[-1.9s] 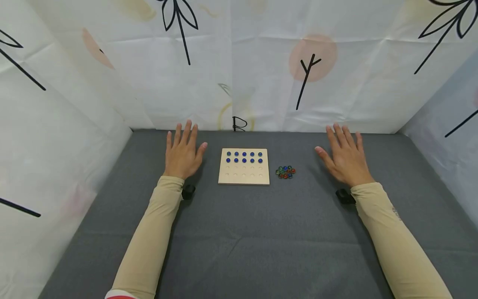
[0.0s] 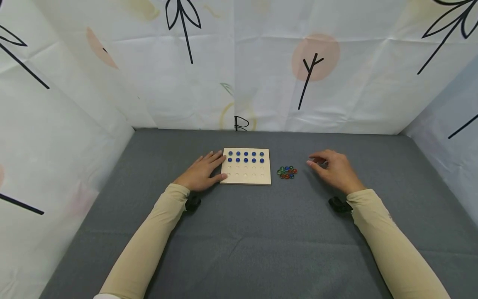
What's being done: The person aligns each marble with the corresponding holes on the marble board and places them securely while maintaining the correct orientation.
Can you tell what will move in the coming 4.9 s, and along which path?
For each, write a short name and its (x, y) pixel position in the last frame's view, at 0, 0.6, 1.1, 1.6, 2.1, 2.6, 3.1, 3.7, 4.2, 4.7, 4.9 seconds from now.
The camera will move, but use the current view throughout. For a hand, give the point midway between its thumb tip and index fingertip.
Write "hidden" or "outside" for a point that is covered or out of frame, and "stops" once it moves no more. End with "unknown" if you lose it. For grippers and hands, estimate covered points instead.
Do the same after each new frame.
red glass marble: (295, 171) (295, 171) (295, 171) (295, 171) (293, 172) (294, 169) (287, 164) (268, 162) (256, 161) (242, 163) (239, 164)
right hand: (309, 161) (302, 170) (300, 172) (297, 172) (294, 173) (296, 170) (287, 167) (268, 165) (254, 164) (240, 165) (237, 165)

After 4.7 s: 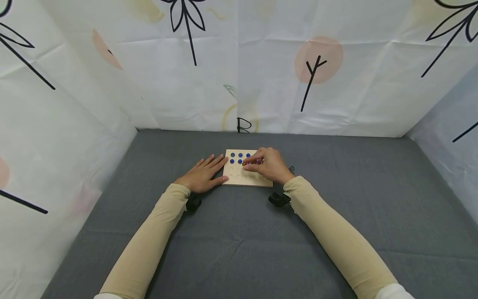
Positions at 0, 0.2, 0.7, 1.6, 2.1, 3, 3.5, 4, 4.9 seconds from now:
red glass marble: (244, 164) (241, 165) (235, 165) (232, 168) stops
right hand: (242, 166) (239, 167) (232, 167) (229, 169) (228, 168) (231, 166) (243, 166) (256, 165) (278, 167)

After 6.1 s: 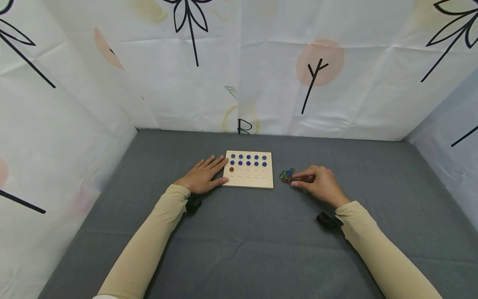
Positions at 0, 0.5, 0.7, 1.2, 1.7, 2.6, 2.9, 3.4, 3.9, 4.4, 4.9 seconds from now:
light blue glass marble: (294, 180) (294, 181) (294, 181) (294, 181) (294, 181) (293, 177) (288, 174) (277, 168) (268, 164) (258, 164) (248, 165)
right hand: (293, 182) (293, 184) (293, 183) (293, 183) (293, 183) (294, 180) (288, 177) (277, 171) (268, 167) (256, 166) (245, 167)

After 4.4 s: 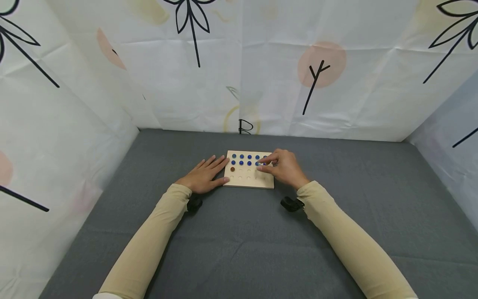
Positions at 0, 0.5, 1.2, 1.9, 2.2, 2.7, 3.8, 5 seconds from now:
light blue glass marble: (259, 164) (249, 166) (242, 168) stops
right hand: (257, 166) (246, 168) (240, 169) (238, 170) (238, 170) (238, 170) (249, 168) (291, 169)

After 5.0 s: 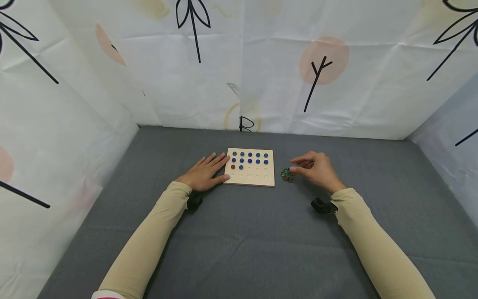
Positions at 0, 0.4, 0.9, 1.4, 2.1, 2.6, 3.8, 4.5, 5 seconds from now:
green glass marble: (295, 168) (295, 168) (295, 168) (294, 168) (294, 168) (294, 168) (294, 168) (286, 165) (271, 165)
right hand: (292, 167) (298, 170) (297, 168) (294, 169) (294, 170) (293, 170) (294, 170) (285, 167) (270, 167)

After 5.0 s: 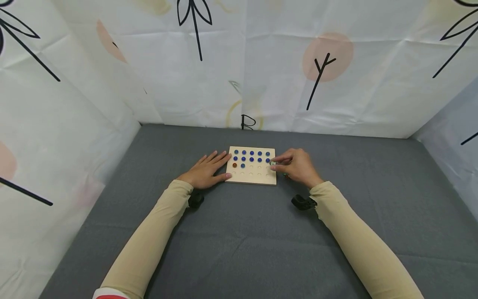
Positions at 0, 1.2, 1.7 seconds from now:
green glass marble: (273, 164) (252, 165) hidden
right hand: (271, 165) (251, 166) unknown

